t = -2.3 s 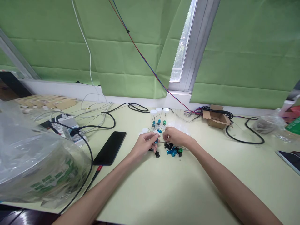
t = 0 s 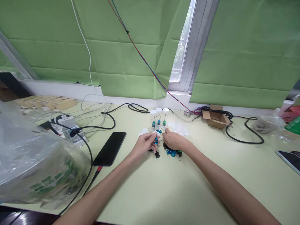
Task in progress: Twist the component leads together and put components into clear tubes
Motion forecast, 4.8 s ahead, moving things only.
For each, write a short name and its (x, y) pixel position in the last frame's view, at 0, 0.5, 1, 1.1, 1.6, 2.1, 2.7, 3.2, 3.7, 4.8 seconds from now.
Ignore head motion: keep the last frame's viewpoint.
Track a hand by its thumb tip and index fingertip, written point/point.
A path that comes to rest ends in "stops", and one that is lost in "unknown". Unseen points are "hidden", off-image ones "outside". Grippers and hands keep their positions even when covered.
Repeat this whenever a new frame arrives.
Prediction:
right hand: (164, 138)/(166, 140) (164, 138)/(166, 140) (163, 140)/(165, 139) (163, 140)/(165, 139) (162, 138)/(165, 139) (162, 138)/(164, 139) (162, 135)/(164, 137) (157, 131)/(160, 134) (154, 133)/(157, 136) (155, 133)/(157, 136)

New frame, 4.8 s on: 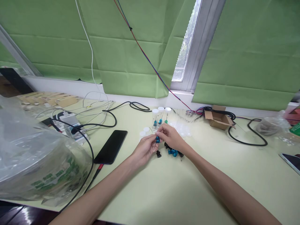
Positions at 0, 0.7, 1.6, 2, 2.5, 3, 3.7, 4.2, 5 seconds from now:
black component: (159, 154) (159, 154) (159, 154) (159, 154) (159, 153) (162, 150) stops
right hand: (156, 132)/(159, 135) (156, 133)/(158, 133) (159, 129)/(159, 131) (168, 136)/(168, 139) (159, 157)/(159, 154) (161, 152)/(162, 152) (175, 137)/(174, 136) (178, 138)/(176, 141) (175, 140)/(169, 141)

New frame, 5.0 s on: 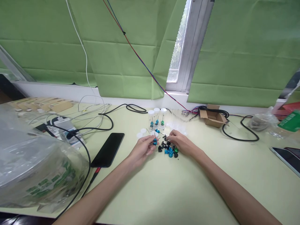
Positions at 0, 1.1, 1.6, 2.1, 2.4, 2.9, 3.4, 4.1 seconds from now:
blue component with wire leads: (155, 142) (155, 142) (155, 143) (155, 143) (157, 145) (159, 148) stops
left hand: (157, 136)/(158, 141) (158, 136)/(158, 141) (158, 136)/(158, 141) (159, 136)/(159, 143) (161, 138)/(161, 145) (164, 140)/(164, 148) stops
right hand: (172, 140)/(166, 142) (169, 140)/(169, 142) (171, 138)/(171, 141) (170, 138)/(163, 129) (168, 142)/(162, 137) (168, 140)/(165, 140) stops

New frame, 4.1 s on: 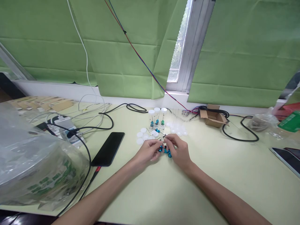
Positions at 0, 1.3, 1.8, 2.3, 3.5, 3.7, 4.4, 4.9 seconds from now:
blue component with wire leads: (160, 149) (160, 146) (160, 146) (159, 145) (161, 142) stops
left hand: (165, 141)/(163, 150) (163, 139)/(162, 147) (163, 138)/(163, 146) (163, 137)/(162, 145) (166, 141)/(165, 140) stops
right hand: (167, 140)/(165, 141) (166, 136)/(169, 139) (166, 136)/(169, 139) (167, 135)/(170, 138) (171, 134)/(173, 137) (171, 134)/(174, 137) (171, 135)/(174, 139) (171, 136)/(173, 141)

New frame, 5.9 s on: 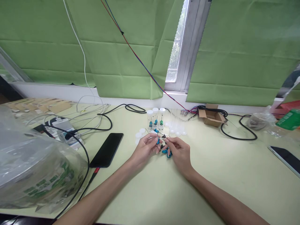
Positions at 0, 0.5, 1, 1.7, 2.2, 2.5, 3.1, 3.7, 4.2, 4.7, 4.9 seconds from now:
left hand: (161, 138)/(160, 138) (162, 139)/(160, 139) (162, 140)/(161, 140) (163, 142)/(162, 142) (163, 141)/(161, 142) (163, 140)/(161, 142) (164, 141)/(163, 142) (164, 142)/(164, 147) (163, 140)/(162, 143) stops
right hand: (166, 140)/(165, 143) (166, 140)/(166, 142) (166, 141)/(167, 144) (167, 140)/(168, 144) (168, 140)/(168, 143) (170, 139)/(167, 143) (170, 139)/(168, 144) (171, 137)/(171, 148) (169, 141)/(168, 137) (169, 141)/(166, 139) (170, 141)/(166, 140)

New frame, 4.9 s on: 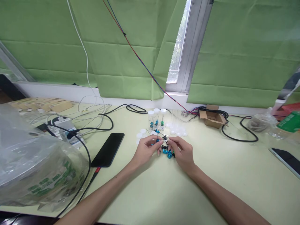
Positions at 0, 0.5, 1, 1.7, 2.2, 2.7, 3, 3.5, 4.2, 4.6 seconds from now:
right hand: (171, 141)/(167, 141) (170, 142)/(168, 144) (172, 140)/(169, 142) (171, 140)/(167, 143) (169, 142)/(165, 140) (169, 142)/(166, 140) (171, 141)/(168, 144) (171, 141)/(169, 144) (172, 140)/(170, 145) (172, 140)/(172, 148)

